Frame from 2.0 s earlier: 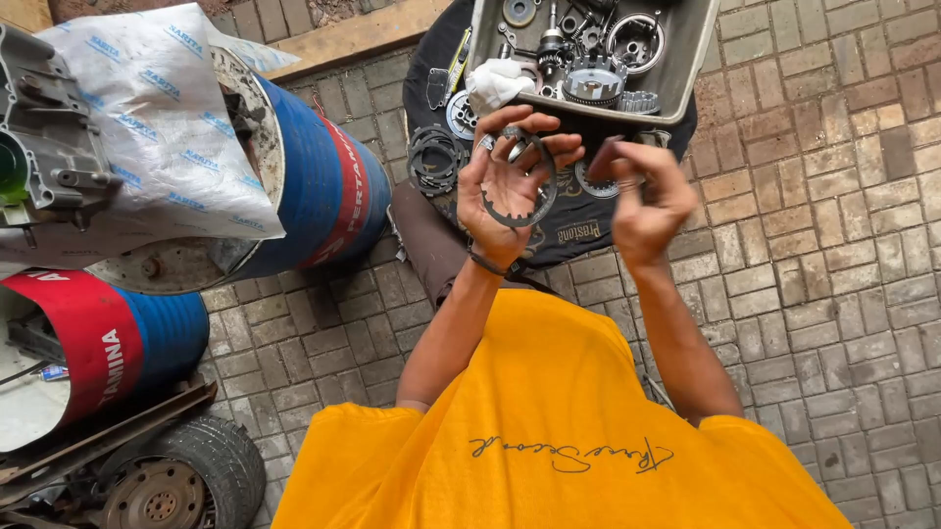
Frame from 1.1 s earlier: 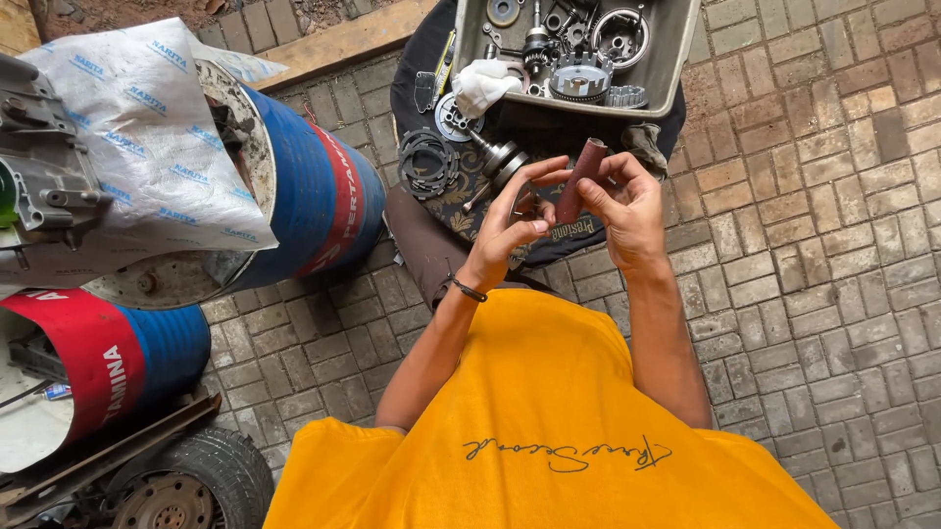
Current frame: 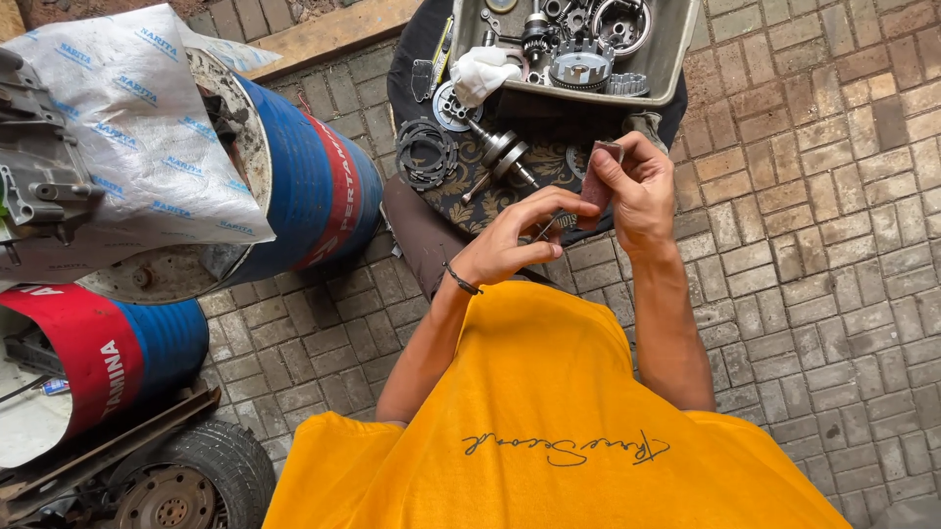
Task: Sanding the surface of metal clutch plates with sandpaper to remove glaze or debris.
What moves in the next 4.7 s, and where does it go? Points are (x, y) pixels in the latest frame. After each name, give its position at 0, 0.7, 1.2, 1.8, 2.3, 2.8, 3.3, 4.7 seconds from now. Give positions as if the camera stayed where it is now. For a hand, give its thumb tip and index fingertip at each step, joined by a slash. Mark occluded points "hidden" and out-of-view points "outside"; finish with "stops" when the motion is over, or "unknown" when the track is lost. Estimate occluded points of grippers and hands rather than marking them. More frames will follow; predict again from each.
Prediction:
toothed metal clutch plate ring: (541, 229) (532, 202) (526, 183) (524, 183) (528, 185) (520, 185) (520, 188) (496, 186)
folded maroon sandpaper: (597, 185) (580, 177) (559, 158) (562, 161) (562, 162) (558, 162) (560, 180) (533, 161)
left hand: (558, 249)/(591, 209) (570, 182)/(567, 182) (546, 167)/(548, 172) (551, 169)/(546, 173) (550, 171)/(548, 179) (542, 169)/(545, 175) (539, 173)/(541, 180) (511, 160)/(520, 171)
right hand: (598, 153)/(604, 162) (572, 157)/(579, 136) (555, 168)/(573, 163) (559, 167)/(570, 181) (568, 166)/(571, 139) (549, 186)/(570, 156) (536, 224)/(542, 203) (561, 185)/(570, 210)

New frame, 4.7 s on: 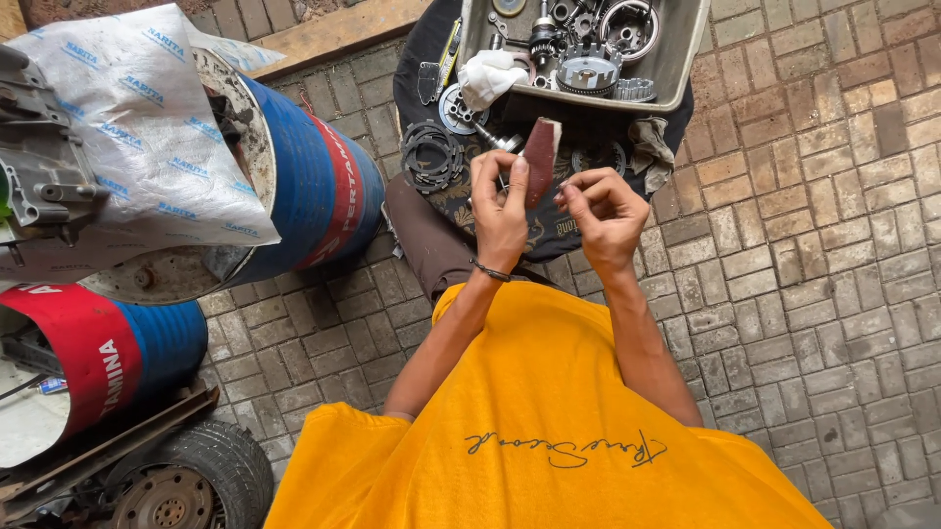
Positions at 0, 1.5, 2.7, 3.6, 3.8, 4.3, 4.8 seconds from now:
toothed metal clutch plate ring: (501, 187) (493, 190) (522, 207) (497, 182) (497, 183) (498, 186) (485, 189)
folded maroon sandpaper: (540, 162) (539, 166) (570, 191) (568, 196) (546, 200) stops
left hand: (517, 161)/(526, 172) (529, 171)/(513, 189) (549, 192)/(545, 198) (465, 160)/(488, 123) (464, 157)/(488, 121) (464, 157)/(487, 119) (451, 163)/(470, 137)
right hand: (567, 186)/(575, 212) (568, 171)/(583, 158) (581, 163)/(593, 163) (563, 192)/(571, 180) (540, 216)/(533, 211) (536, 226)/(523, 215) (536, 222)/(520, 214)

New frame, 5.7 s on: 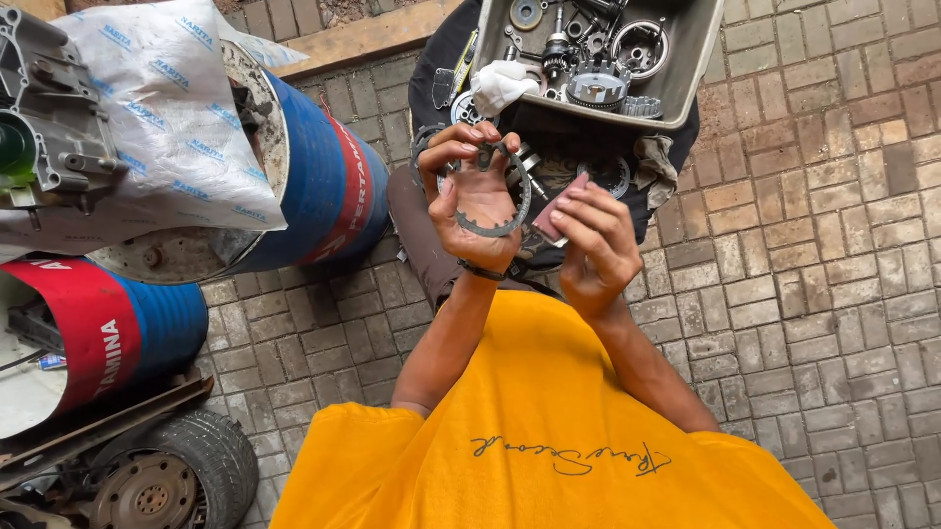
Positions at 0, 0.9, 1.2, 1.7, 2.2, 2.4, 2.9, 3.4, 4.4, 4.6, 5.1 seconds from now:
toothed metal clutch plate ring: (490, 190) (489, 191) (485, 181) (514, 183) (525, 189) (527, 192) (528, 198) (534, 200) (536, 204) (532, 201) (521, 189)
folded maroon sandpaper: (559, 209) (524, 238) (587, 195) (592, 198) (578, 194) (559, 220) (594, 202) (565, 226) (579, 214) (650, 175) (545, 238)
left hand: (451, 177)/(470, 155) (436, 174)/(474, 167) (427, 162)/(485, 105) (445, 156)/(488, 94) (491, 151)/(520, 129) (493, 151)/(528, 128) (499, 158)/(530, 133) (510, 163)/(543, 137) (513, 174)/(543, 132) (501, 170)/(533, 129) (471, 173)/(515, 119)
right hand: (565, 216)/(544, 216) (531, 245)/(507, 250) (577, 210)/(590, 189) (597, 207)/(618, 184) (558, 222)/(552, 219) (550, 259)/(534, 254) (576, 234)/(556, 231) (560, 257)/(539, 262) (563, 254)/(541, 243) (645, 169)/(642, 162) (563, 208)/(568, 202)

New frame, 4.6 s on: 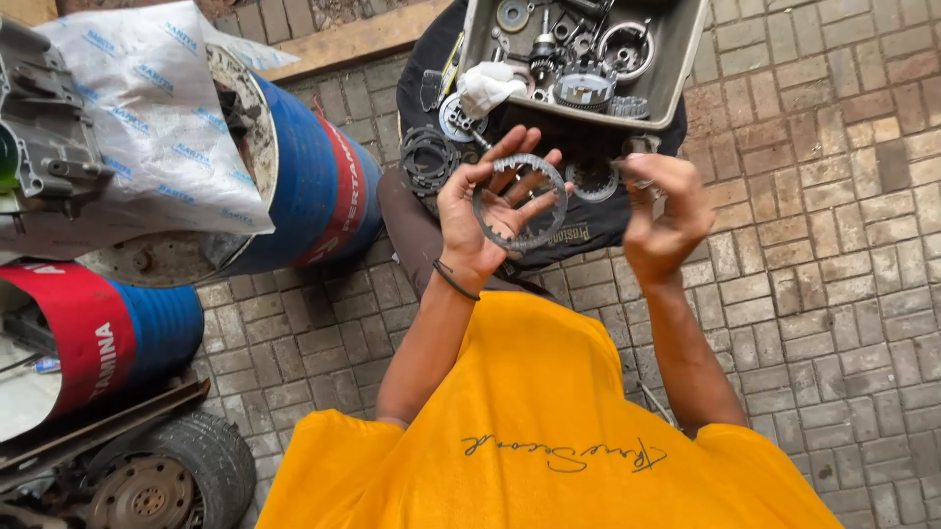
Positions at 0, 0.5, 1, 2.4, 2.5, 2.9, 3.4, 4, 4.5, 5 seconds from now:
toothed metal clutch plate ring: (519, 201) (508, 189) (505, 193) (512, 196) (513, 193) (517, 196) (515, 191) (519, 189) (517, 190) (513, 180)
folded maroon sandpaper: (635, 173) (534, 237) (547, 255) (543, 245) (537, 260) (544, 260) (538, 261) (548, 250) (591, 232) (581, 234)
left hand: (488, 171)/(519, 129) (458, 174)/(501, 120) (453, 158)/(502, 145) (467, 155)/(519, 144) (469, 153)/(523, 144) (479, 148)/(536, 144) (470, 147)/(526, 141) (468, 145)/(525, 136) (471, 143)/(528, 134) (455, 137)/(526, 114)
right hand: (630, 168)/(627, 160) (551, 207)/(556, 201) (557, 218)/(563, 211) (569, 213)/(579, 216) (554, 228)/(566, 229) (557, 226)/(566, 224) (556, 227)/(565, 225) (571, 216)/(581, 217) (622, 196)/(631, 199) (609, 190)/(596, 182)

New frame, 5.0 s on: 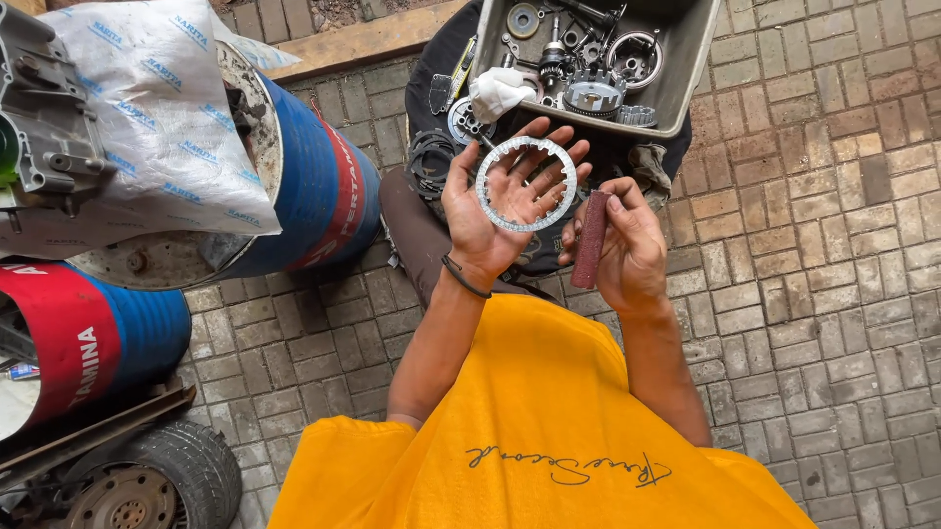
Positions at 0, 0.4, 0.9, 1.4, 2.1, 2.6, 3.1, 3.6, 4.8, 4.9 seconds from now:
toothed metal clutch plate ring: (526, 184) (523, 184) (518, 184) (509, 184) (505, 179) (505, 181) (508, 190) (506, 185) (489, 198) (488, 196)
folded maroon sandpaper: (591, 240) (601, 239) (599, 194) (584, 190) (559, 201) (548, 214) (571, 197) (570, 198) (559, 206) (541, 228)
left hand: (470, 139)/(542, 118) (452, 140)/(527, 121) (450, 145)/(514, 127) (445, 149)/(498, 135) (443, 148)/(492, 133) (452, 154)/(485, 136) (468, 162)/(492, 149) (460, 164)/(479, 150) (449, 191)/(451, 182) (445, 187)/(448, 181)
right hand: (620, 197)/(607, 189) (615, 204)/(596, 192) (587, 198)/(598, 178) (557, 210)/(549, 208) (541, 224)/(530, 226) (527, 238)/(517, 240) (557, 223)/(537, 220) (558, 218)/(539, 219) (548, 227)/(528, 226) (532, 250)/(509, 252)

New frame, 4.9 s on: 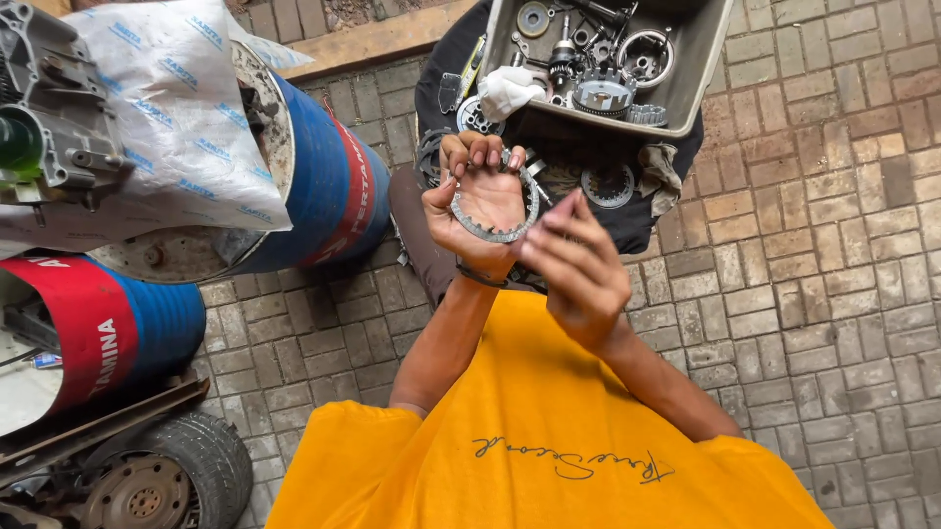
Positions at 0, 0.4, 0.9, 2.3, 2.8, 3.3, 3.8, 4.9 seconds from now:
toothed metal clutch plate ring: (494, 194) (482, 182) (496, 175) (524, 183) stops
folded maroon sandpaper: (547, 226) (577, 236) (565, 248) (568, 228) (571, 231) (565, 228) stops
left hand: (452, 185)/(455, 179) (425, 170)/(438, 157) (445, 162)/(453, 110) (463, 154)/(507, 152) (469, 160)/(510, 160) (456, 163)/(500, 158) (456, 172)/(500, 165) (466, 156)/(509, 151)
right hand: (537, 249)/(515, 250) (589, 224)/(597, 202) (584, 227)/(591, 205) (585, 202)/(590, 200) (583, 205)/(590, 204) (579, 201)/(586, 201) (580, 200)/(589, 197) (572, 200)/(580, 199)

